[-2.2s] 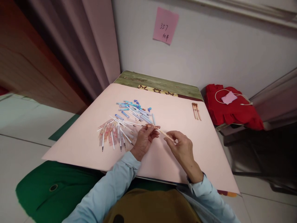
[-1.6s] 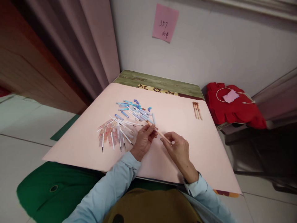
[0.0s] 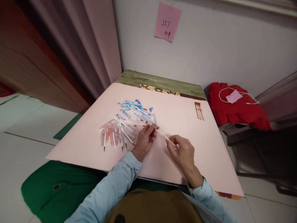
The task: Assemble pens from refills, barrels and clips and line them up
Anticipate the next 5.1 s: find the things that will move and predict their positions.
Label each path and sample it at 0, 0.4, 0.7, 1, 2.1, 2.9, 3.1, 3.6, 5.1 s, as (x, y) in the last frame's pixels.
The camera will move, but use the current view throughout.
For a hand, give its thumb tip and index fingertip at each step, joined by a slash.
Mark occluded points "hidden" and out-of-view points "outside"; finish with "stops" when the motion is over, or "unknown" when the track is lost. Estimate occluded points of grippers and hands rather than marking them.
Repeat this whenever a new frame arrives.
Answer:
peach pen barrel with refill: (167, 139) (171, 128) (168, 126) stops
short orange pen top section: (152, 125) (155, 126) (156, 127) (159, 129) (153, 125) (152, 126) (154, 127) (159, 131) (159, 135)
small white pen plunger: hidden hidden hidden hidden hidden (163, 134) (166, 131) (168, 128) (169, 128)
left hand: (155, 126)/(155, 127) (156, 126)/(155, 124) (161, 129)/(156, 121) (164, 133)/(160, 122) (152, 124)/(152, 119) (151, 126)/(153, 122) (153, 126)/(154, 122) (162, 134)/(161, 129) (156, 130)/(155, 130)
right hand: (169, 141)/(170, 144) (173, 131)/(174, 131) (168, 127)/(162, 130) (164, 130)/(161, 130) (163, 134)/(161, 130) (165, 131)/(165, 129) (170, 128)/(169, 128) (173, 127)/(171, 127) (173, 129)/(170, 128)

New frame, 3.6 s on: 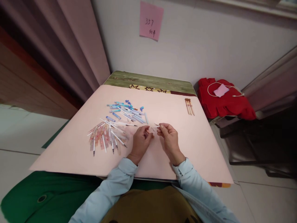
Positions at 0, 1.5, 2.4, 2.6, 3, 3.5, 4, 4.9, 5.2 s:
short orange pen top section: (149, 131) (149, 134) (152, 132) (152, 130) (153, 130) (152, 129) (149, 130) (141, 128) (142, 127)
left hand: (153, 133)/(151, 128) (146, 129)/(145, 130) (151, 134)/(151, 134) (151, 131)/(151, 131) (152, 132)/(153, 130) (152, 132)/(153, 129) (145, 127)/(147, 129) (138, 126)/(140, 128) (137, 126)/(140, 128)
right hand: (161, 125)/(160, 125) (162, 127)/(160, 126) (159, 128)/(157, 128) (162, 126)/(160, 125) (160, 129)/(158, 129) (155, 131)/(154, 129) (154, 133)/(155, 127) (163, 129)/(163, 128) (164, 128)/(164, 127)

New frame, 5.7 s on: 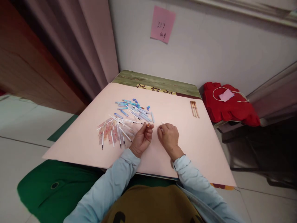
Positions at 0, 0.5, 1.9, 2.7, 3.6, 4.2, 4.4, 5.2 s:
peach pen barrel with refill: (162, 123) (162, 123) (167, 126) (167, 134) (163, 134) (162, 134) (162, 133) (159, 131)
left hand: (146, 125)/(149, 125) (146, 123)/(149, 126) (147, 122)/(149, 126) (148, 122)/(150, 126) (151, 124)/(152, 126) (150, 124)/(151, 126) (151, 124)/(152, 126) (154, 126)/(155, 127)
right hand: (160, 128)/(161, 130) (159, 130)/(157, 129) (172, 130)/(171, 130) (169, 135)/(167, 134) (162, 134)/(162, 134) (161, 133)/(162, 133) stops

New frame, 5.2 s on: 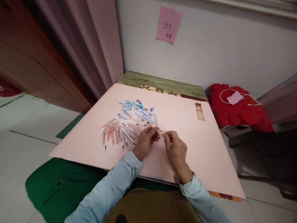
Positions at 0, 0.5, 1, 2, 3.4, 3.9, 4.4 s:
peach pen barrel with refill: (162, 134) (164, 139) (162, 136) (162, 138) (163, 143) (163, 140) (162, 140)
right hand: (165, 134)/(165, 136) (162, 139)/(165, 137) (166, 136)/(163, 142) (162, 140)/(164, 145) (168, 137)/(160, 144) (162, 143)/(163, 144) (162, 143)/(161, 145)

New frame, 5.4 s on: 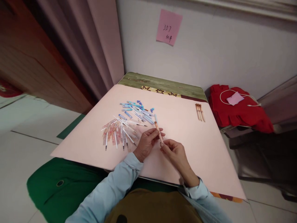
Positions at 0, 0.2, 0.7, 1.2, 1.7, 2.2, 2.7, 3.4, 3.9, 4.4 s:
peach pen barrel with refill: (161, 140) (159, 142) (155, 139) (154, 140) (155, 143) (156, 144) (157, 145) (157, 147) (156, 146) (158, 148)
short orange pen top section: (157, 127) (155, 126) (152, 122) (153, 124) (157, 126) (161, 127) (162, 128) (162, 131) stops
brown pen clip: (147, 110) (147, 110) (151, 113) (155, 115) (160, 118) (165, 120) (165, 121) (164, 124) stops
left hand: (159, 130)/(162, 130) (156, 129)/(159, 129) (153, 128)/(155, 127) (154, 129)/(156, 128) (157, 130)/(159, 130) (161, 133)/(161, 133) (162, 134)/(162, 134) stops
right hand: (161, 144)/(160, 147) (164, 137)/(163, 141) (146, 110)/(145, 109) (148, 109)/(148, 108) (163, 117)/(161, 115) (167, 118)/(165, 116) (167, 119)/(165, 117) (166, 121)/(164, 121) stops

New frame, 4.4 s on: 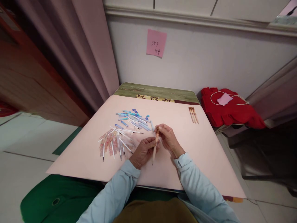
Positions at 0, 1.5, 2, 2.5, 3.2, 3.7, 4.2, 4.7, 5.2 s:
peach pen barrel with refill: (154, 154) (173, 126) (201, 116) (198, 117) stops
short orange pen top section: (157, 138) (171, 115) (199, 109) (196, 111) stops
brown pen clip: (158, 131) (170, 109) (198, 105) (195, 108) stops
small white plastic pen insert: hidden (160, 139) (160, 139) (160, 139) (160, 139) (160, 139) (160, 139) (154, 139) hidden
left hand: (158, 142)/(158, 141) (153, 136)/(154, 134) (156, 137)/(156, 134) (158, 137)/(157, 135) (159, 137)/(158, 135) (162, 140)/(163, 147) (171, 157)/(162, 164) (171, 162)/(162, 168) (164, 163)/(159, 169)
right hand: (159, 128)/(157, 129) (174, 129)/(174, 130) (203, 118)/(203, 119) (200, 118)/(201, 119) (198, 117)/(199, 119) (200, 116)/(201, 118) (163, 141)/(167, 142) (157, 140)/(157, 142) (147, 137)/(148, 140)

